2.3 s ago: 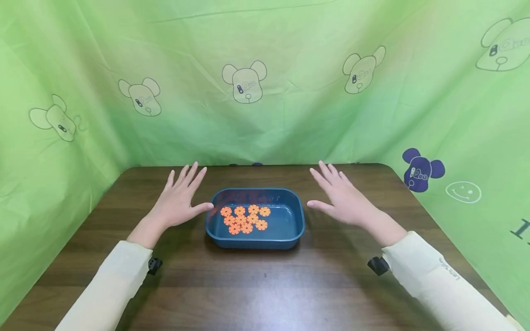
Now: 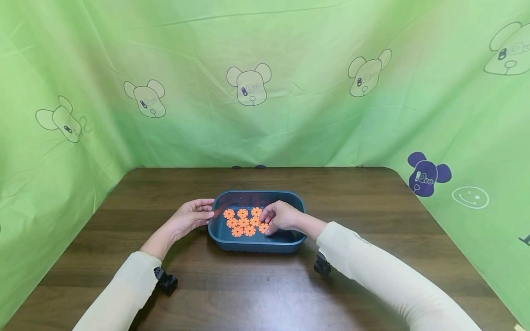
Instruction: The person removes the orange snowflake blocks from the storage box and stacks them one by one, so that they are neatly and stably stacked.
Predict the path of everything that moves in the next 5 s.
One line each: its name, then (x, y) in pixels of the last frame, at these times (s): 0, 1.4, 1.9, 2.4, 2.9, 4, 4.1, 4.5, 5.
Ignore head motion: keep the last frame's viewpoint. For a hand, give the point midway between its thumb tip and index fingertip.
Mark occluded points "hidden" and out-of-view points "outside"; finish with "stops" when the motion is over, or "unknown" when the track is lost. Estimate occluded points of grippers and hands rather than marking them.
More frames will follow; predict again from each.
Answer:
orange snowflake block: (264, 228) (265, 229) (266, 228) (265, 227) (264, 219) (292, 197) (296, 194) (310, 189) (325, 193)
right hand: (277, 227) (278, 230) (278, 229) (278, 227) (278, 218) (307, 197) (310, 195) (325, 190) (339, 195)

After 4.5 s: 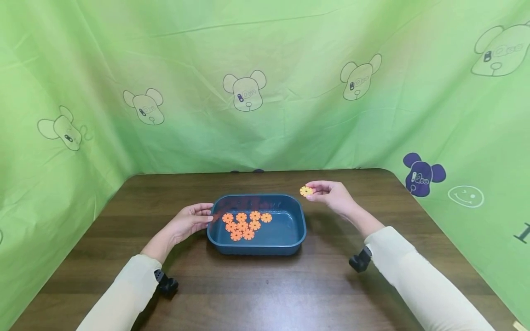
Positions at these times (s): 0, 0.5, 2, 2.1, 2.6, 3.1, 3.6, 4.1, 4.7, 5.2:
orange snowflake block: (306, 191) (322, 195) (327, 208) stops
right hand: (321, 192) (336, 196) (341, 209) (340, 209) (341, 208) (340, 201) (331, 195) (307, 194) (276, 211) (265, 222)

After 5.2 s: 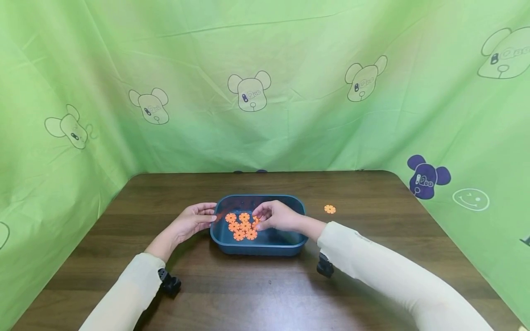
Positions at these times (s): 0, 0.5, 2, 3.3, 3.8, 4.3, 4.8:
orange snowflake block: (252, 234) (252, 234) (252, 235) (252, 228) (256, 221) (262, 212) (277, 198)
right hand: (269, 222) (264, 231) (263, 236) (264, 229) (269, 220) (276, 212) (292, 199)

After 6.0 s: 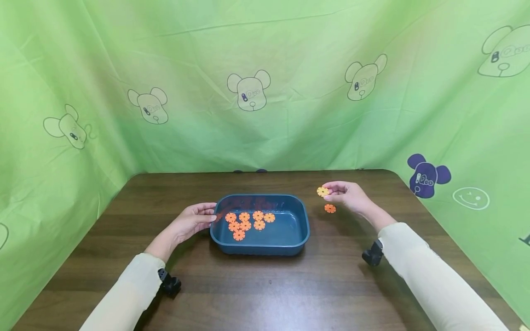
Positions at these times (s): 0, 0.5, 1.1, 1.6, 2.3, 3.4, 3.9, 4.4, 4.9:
orange snowflake block: (324, 191) (331, 197) (331, 204) stops
right hand: (338, 193) (346, 198) (346, 204) (346, 207) (344, 208) (345, 206) (336, 196) (312, 192) (288, 204)

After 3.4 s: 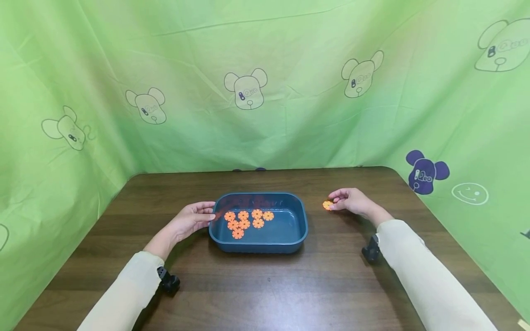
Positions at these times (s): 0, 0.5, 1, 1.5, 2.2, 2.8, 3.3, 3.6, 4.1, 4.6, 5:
right hand: (344, 203) (335, 194) (310, 190) (286, 202) (273, 218) (271, 224) (270, 226) (270, 226) (270, 226) stops

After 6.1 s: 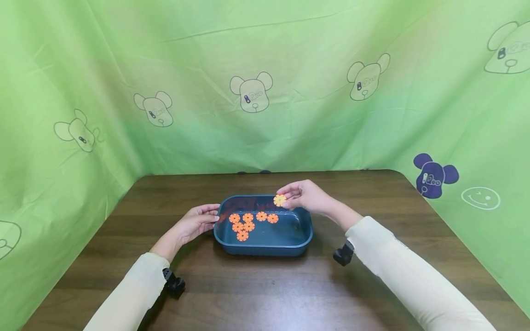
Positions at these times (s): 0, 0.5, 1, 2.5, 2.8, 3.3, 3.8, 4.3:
orange snowflake block: (280, 200) (306, 193) (324, 195) (334, 208) stops
right hand: (295, 200) (320, 193) (340, 196) (349, 208) (348, 209) (348, 209) (350, 204) (339, 196)

